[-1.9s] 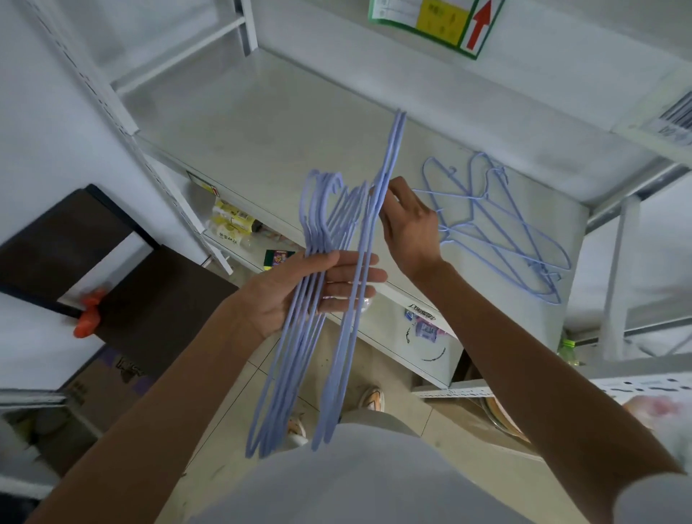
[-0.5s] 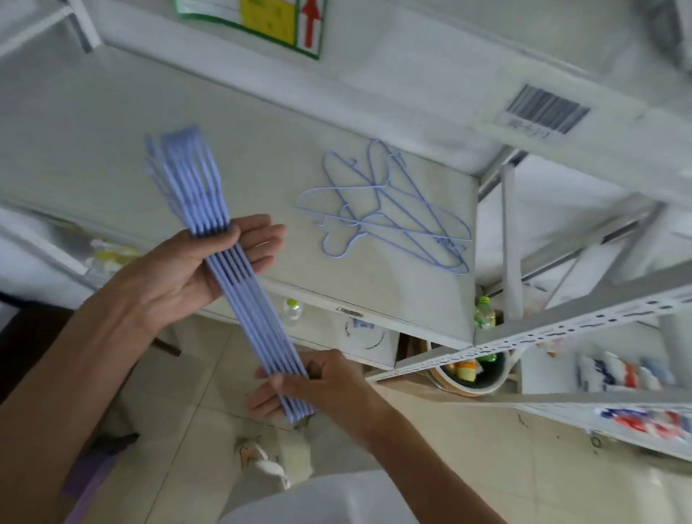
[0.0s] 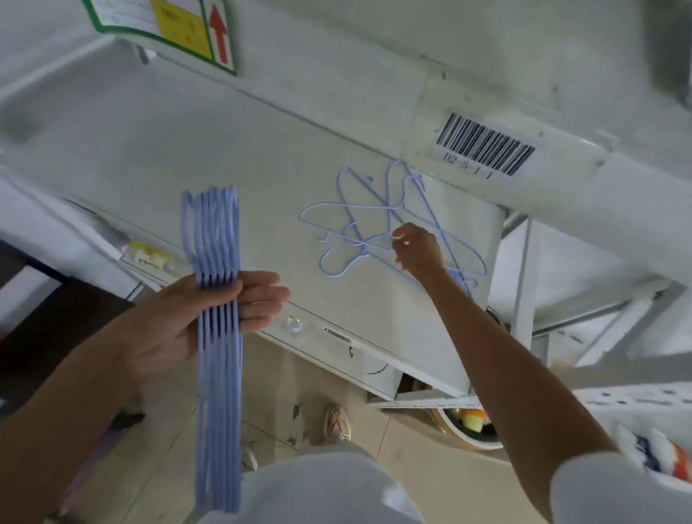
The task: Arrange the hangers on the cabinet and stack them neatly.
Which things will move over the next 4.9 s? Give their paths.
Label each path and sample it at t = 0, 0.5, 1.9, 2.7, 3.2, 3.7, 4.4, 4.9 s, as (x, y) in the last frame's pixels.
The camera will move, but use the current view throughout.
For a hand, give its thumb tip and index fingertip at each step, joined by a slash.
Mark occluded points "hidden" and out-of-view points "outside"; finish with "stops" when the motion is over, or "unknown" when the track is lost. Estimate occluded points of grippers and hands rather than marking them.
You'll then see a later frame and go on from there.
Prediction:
stack of lavender hangers: (218, 340) (260, 346) (112, 384) (215, 321) (247, 300) (235, 319) (213, 335) (211, 396)
lavender plastic hanger: (396, 223) (384, 232) hidden hidden hidden hidden hidden hidden
lavender plastic hanger: (419, 230) (419, 230) (419, 230) (419, 230) (414, 239) (381, 244) (375, 265) (364, 361)
lavender plastic hanger: (384, 240) (384, 240) (384, 240) (384, 240) (384, 240) (384, 240) (369, 274) (344, 378)
left hand: (241, 287)/(271, 278) (268, 289)/(293, 277) (150, 322)/(182, 323) (226, 267)/(256, 257) (251, 254)/(275, 238) (231, 271)/(255, 255) (219, 285)/(244, 269) (239, 362)/(273, 343)
right hand: (404, 241)/(395, 237) (409, 219)/(408, 214) (148, 362)/(179, 355) (237, 407)/(211, 419) (388, 247)/(385, 246) (373, 258)/(375, 258) (361, 287)/(369, 280) (335, 328)/(320, 338)

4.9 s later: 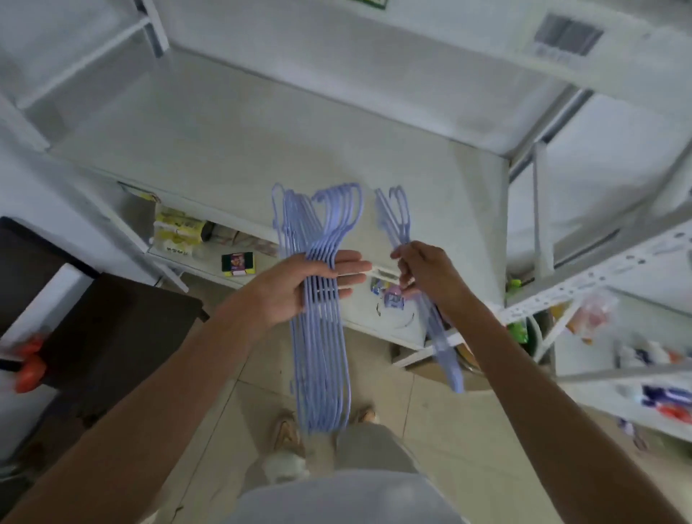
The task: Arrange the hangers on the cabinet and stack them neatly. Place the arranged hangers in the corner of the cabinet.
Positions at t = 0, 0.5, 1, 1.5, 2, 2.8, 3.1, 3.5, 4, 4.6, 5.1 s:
stack of lavender hangers: (318, 308) (425, 383) (416, 423) (373, 405) (365, 362) (367, 206) (367, 184) (366, 185) (366, 186) (384, 192) (391, 193)
left hand: (339, 276)/(360, 262) (449, 334)/(457, 323) (450, 364)/(460, 352) (408, 344)/(425, 342) (391, 309)/(405, 310) (381, 181)/(389, 180) (381, 164)/(385, 161) (389, 171)/(391, 166) (361, 194)/(363, 192) (373, 191)/(372, 161) (380, 191)/(364, 171)
right hand: (403, 250)/(392, 260) (458, 368)/(468, 363) outside/(371, 520) outside (340, 484)/(324, 466) (378, 292)/(370, 291) (420, 242)/(412, 251) (414, 215)/(398, 231) (389, 210)/(385, 219) (418, 212)/(416, 223) (422, 213)/(427, 221)

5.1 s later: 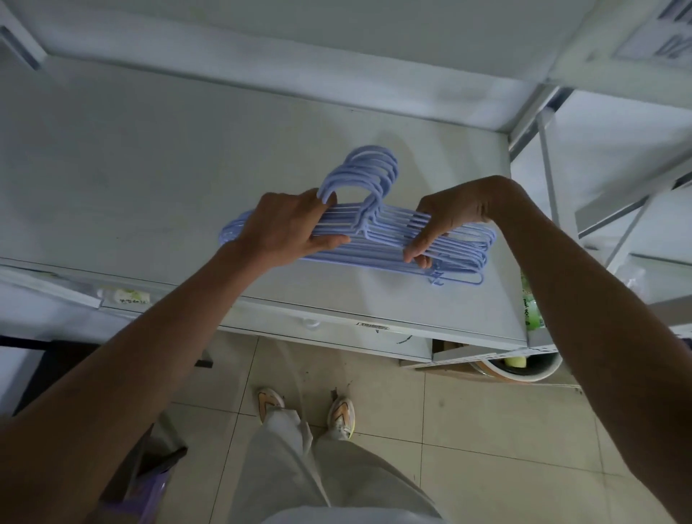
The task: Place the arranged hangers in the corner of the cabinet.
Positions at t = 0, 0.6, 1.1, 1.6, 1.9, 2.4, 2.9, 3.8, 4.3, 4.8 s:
stack of lavender hangers: (360, 232) (364, 229) (365, 226) (362, 229) (362, 237) (361, 237) (366, 234) (371, 235) (372, 233) (356, 254)
left hand: (344, 234)/(319, 205) (342, 196)/(339, 187) (336, 198)/(341, 180) (361, 198)/(356, 187) (355, 209)/(351, 218) (346, 233)/(338, 199) (321, 229)/(300, 212) (294, 231)/(275, 218) (290, 232)/(268, 211) (250, 272)/(225, 296)
right hand: (406, 255)/(414, 261) (413, 213)/(413, 185) (409, 205)/(415, 182) (387, 202)/(390, 177) (388, 212)/(391, 184) (386, 222)/(388, 200) (383, 230)/(409, 221) (424, 240)/(446, 223) (454, 243)/(467, 227) (502, 208)/(476, 246)

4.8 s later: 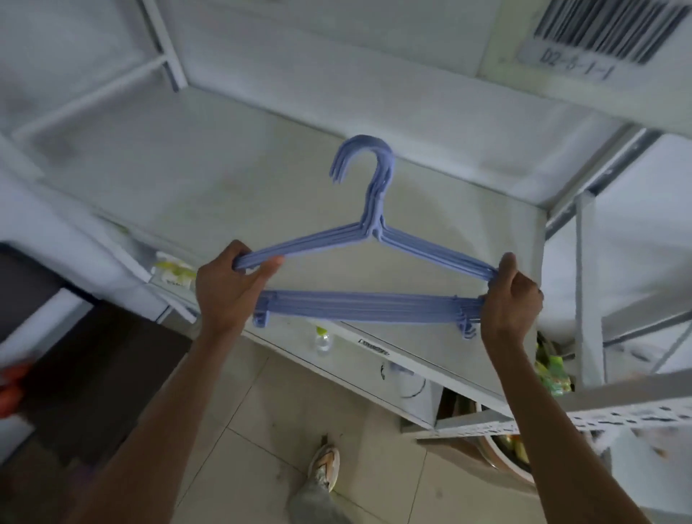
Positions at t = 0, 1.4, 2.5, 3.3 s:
stack of lavender hangers: (370, 265) (80, 392) (137, 148) (154, 141)
left hand: (275, 253)/(249, 271) outside (49, 152)/(59, 164) (77, 141)/(82, 156)
right hand: (515, 256)/(487, 291) (181, 304)/(234, 308) (205, 122)/(230, 146) (218, 115)/(237, 125)

